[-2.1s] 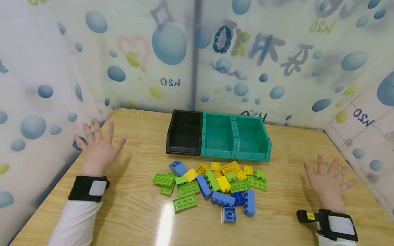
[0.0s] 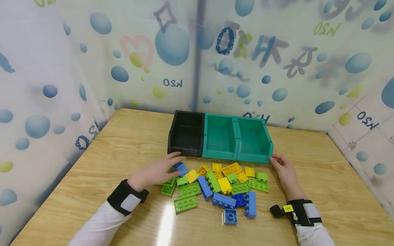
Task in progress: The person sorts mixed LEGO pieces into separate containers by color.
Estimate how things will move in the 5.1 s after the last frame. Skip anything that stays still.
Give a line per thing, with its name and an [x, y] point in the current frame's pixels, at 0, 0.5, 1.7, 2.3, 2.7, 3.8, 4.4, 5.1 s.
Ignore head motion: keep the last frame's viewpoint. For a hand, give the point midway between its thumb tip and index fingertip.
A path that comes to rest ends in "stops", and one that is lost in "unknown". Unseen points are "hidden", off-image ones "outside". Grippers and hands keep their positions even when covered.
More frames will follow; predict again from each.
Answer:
light blue sloped brick: [180, 169] [182, 170] [181, 165] [176, 156] [175, 143] [191, 136] [193, 137] [193, 140]
left hand: [180, 165] [181, 172] [181, 167] [175, 156] [173, 143] [189, 136] [191, 138] [192, 140]

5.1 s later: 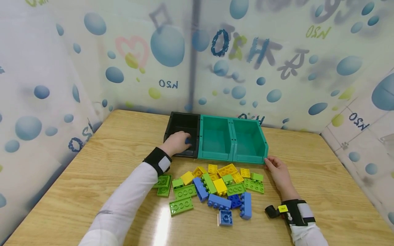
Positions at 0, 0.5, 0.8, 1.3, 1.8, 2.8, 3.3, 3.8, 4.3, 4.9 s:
left hand: [188, 141] [193, 135] [193, 137] [185, 143] [178, 154] [167, 167] [165, 178] [162, 184] [162, 181] [160, 178]

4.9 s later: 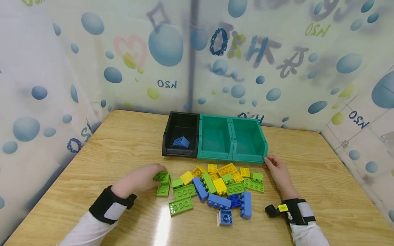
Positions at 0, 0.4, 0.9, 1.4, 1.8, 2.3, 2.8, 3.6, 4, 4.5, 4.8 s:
lime green flat plate: [161, 176] [160, 173] [160, 169] [162, 165] [174, 158] [186, 144] [203, 139] [216, 142] [220, 145] stops
left hand: [160, 178] [159, 175] [160, 170] [163, 165] [173, 159] [187, 145] [202, 140] [215, 143] [217, 146] [213, 146] [213, 145]

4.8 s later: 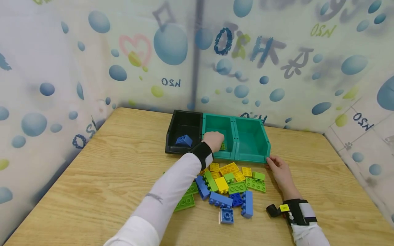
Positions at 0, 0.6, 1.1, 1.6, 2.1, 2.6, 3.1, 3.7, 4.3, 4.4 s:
left hand: [216, 144] [216, 144] [219, 143] [220, 138] [210, 138] [197, 148] [182, 151] [173, 167] [169, 181] [170, 183]

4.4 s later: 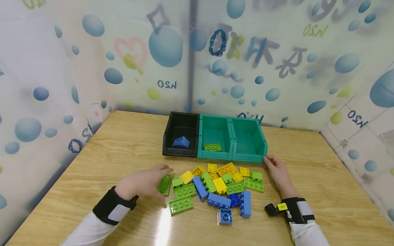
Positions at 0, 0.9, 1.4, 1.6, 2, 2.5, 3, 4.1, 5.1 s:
lime green flat plate: [164, 184] [166, 183] [164, 176] [166, 169] [173, 163] [197, 149] [209, 134] [215, 145] hidden
left hand: [167, 186] [167, 184] [165, 177] [168, 170] [175, 164] [198, 150] [211, 135] [209, 145] [218, 144]

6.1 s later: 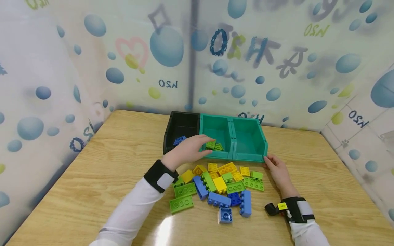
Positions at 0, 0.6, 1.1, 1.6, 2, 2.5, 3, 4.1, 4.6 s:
small lime green brick: [179, 182] [179, 182] [179, 182] [179, 182] [179, 182] [179, 178] [178, 176] [174, 170] [179, 164]
left hand: [210, 148] [199, 156] [192, 163] [185, 173] [183, 177] [182, 180] [178, 180] [174, 171] [179, 165]

